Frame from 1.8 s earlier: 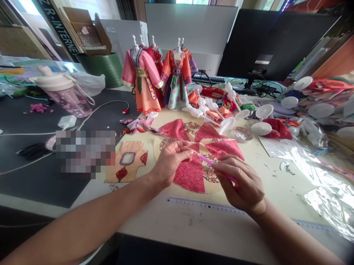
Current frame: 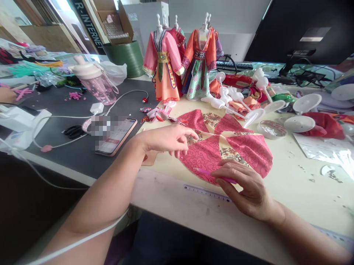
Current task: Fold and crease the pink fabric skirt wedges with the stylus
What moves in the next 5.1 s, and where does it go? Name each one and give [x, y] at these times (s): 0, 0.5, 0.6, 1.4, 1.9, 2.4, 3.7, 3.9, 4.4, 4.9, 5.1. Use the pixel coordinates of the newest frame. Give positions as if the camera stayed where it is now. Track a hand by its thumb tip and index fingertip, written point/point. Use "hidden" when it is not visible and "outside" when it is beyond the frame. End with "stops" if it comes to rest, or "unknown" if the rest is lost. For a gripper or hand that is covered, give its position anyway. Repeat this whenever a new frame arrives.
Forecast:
pink stylus pen: [215, 175] [213, 176] [213, 176] [213, 177] [212, 177] [213, 176] [220, 162] [223, 160] [227, 159] [250, 154] [243, 155]
left hand: [186, 153]/[201, 142] [186, 157]/[205, 144] [187, 158]/[206, 143] [191, 163]/[211, 144] [192, 165]/[211, 144] [195, 166]/[211, 142] [197, 169]/[208, 141] [197, 168]/[208, 139] [196, 168]/[206, 139] [207, 146]/[211, 140] [212, 143]/[213, 141]
right hand: [221, 179]/[213, 178] [218, 180]/[211, 177] [219, 180]/[211, 177] [219, 183]/[211, 180] [219, 183]/[211, 180] [219, 182]/[210, 180] [229, 181]/[215, 176] [232, 180]/[218, 175] [233, 178]/[220, 174] [246, 169]/[241, 157] [243, 169]/[238, 157]

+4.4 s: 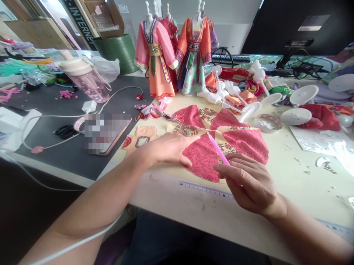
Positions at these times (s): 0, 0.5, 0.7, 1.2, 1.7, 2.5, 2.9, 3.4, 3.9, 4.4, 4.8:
pink stylus pen: [221, 155] [245, 148] [238, 149] [232, 136] [233, 135] [228, 140] [229, 140] [228, 139] [226, 139] [233, 135] [236, 133]
left hand: [192, 164]/[202, 134] [202, 142]/[206, 136] [206, 138]/[208, 137] [220, 144]/[220, 150] [227, 152]/[229, 155] [229, 153]/[222, 160] [229, 153]/[222, 158] [227, 155]/[222, 158] [225, 155]/[220, 161] [222, 153]/[223, 157] [225, 149]/[224, 141]
right hand: [228, 173]/[214, 170] [240, 164]/[235, 151] [238, 164]/[231, 152] [226, 157]/[224, 147] [230, 153]/[227, 148] [230, 155]/[224, 154] [230, 155]/[223, 155] [228, 155]/[223, 154] [228, 155]/[223, 156] [232, 153]/[228, 152] [234, 151]/[231, 149]

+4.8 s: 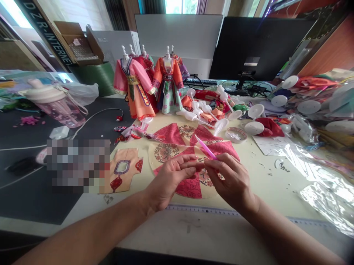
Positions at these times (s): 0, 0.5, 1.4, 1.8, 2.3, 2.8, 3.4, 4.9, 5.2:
pink stylus pen: [207, 150] [206, 151] [206, 151] [203, 154] [202, 153] [210, 148] [211, 171] [207, 172] [207, 172]
left hand: [199, 167]/[200, 158] [195, 166]/[194, 152] [196, 167]/[192, 152] [199, 168]/[190, 148] [200, 169]/[190, 147] [192, 161]/[182, 145] [182, 153]/[176, 141] [184, 154]/[179, 142] [185, 154]/[180, 142]
right hand: [209, 166]/[205, 165] [209, 165]/[204, 163] [205, 166]/[202, 165] [202, 169]/[199, 168] [201, 172]/[201, 168] [207, 170]/[202, 163] [214, 178]/[207, 172] [213, 180]/[205, 175] [214, 180]/[204, 175]

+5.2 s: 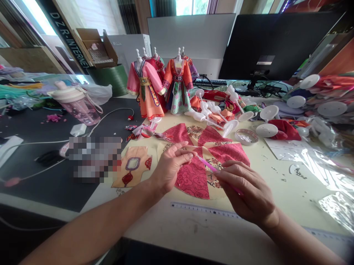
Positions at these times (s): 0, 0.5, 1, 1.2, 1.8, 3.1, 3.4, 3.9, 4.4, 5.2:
pink stylus pen: [217, 172] [217, 172] [224, 174] [227, 183] [222, 209] stops
left hand: [194, 154]/[188, 142] [194, 154]/[188, 142] [192, 154]/[188, 142] [193, 153]/[191, 144] [194, 175]/[202, 162] [194, 184]/[207, 169] [195, 187]/[210, 172] [195, 188]/[210, 171] [197, 190]/[211, 170] [197, 189]/[210, 167]
right hand: [223, 181]/[214, 176] [224, 181]/[214, 175] [228, 180]/[220, 175] [234, 191]/[226, 188] [230, 212]/[217, 212] [227, 213]/[216, 212] [227, 215]/[217, 213] [227, 214]/[217, 213] stops

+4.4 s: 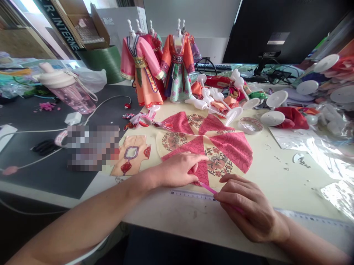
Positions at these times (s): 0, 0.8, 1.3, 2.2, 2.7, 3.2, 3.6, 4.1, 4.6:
pink stylus pen: [221, 197] [221, 197] [221, 198] [244, 195] [244, 163] [217, 171] [233, 169] [231, 183] [230, 183]
left hand: [197, 178]/[212, 158] [197, 178]/[211, 156] [199, 179]/[211, 158] [201, 180]/[206, 148] [188, 152]/[192, 133] [171, 142]/[173, 123] [195, 144]/[198, 139] [202, 153]/[204, 154] [203, 156]/[205, 158]
right hand: [228, 202]/[216, 202] [227, 204]/[215, 203] [229, 205]/[217, 205] [245, 197]/[236, 197] [241, 178]/[232, 166] [226, 186]/[213, 178] [234, 184]/[222, 172] [236, 192]/[223, 181] [236, 192]/[221, 182]

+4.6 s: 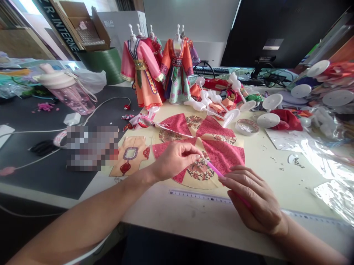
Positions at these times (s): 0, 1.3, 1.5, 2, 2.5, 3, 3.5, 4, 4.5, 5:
pink stylus pen: [227, 183] [227, 183] [229, 183] [227, 182] [229, 182] [229, 181] [222, 181] stops
left hand: [201, 156]/[204, 158] [202, 158]/[205, 160] [202, 158]/[204, 159] [202, 158]/[205, 160] [202, 159]/[205, 161] [192, 167]/[194, 170] [186, 169]/[188, 177] [184, 169]/[183, 177] [185, 172]/[183, 180] [189, 174]/[187, 180]
right hand: [232, 191]/[219, 181] [233, 190]/[220, 180] [232, 189]/[221, 180] [233, 191]/[220, 182] [233, 192]/[221, 182] [235, 184]/[225, 182] [226, 181]/[221, 183] stops

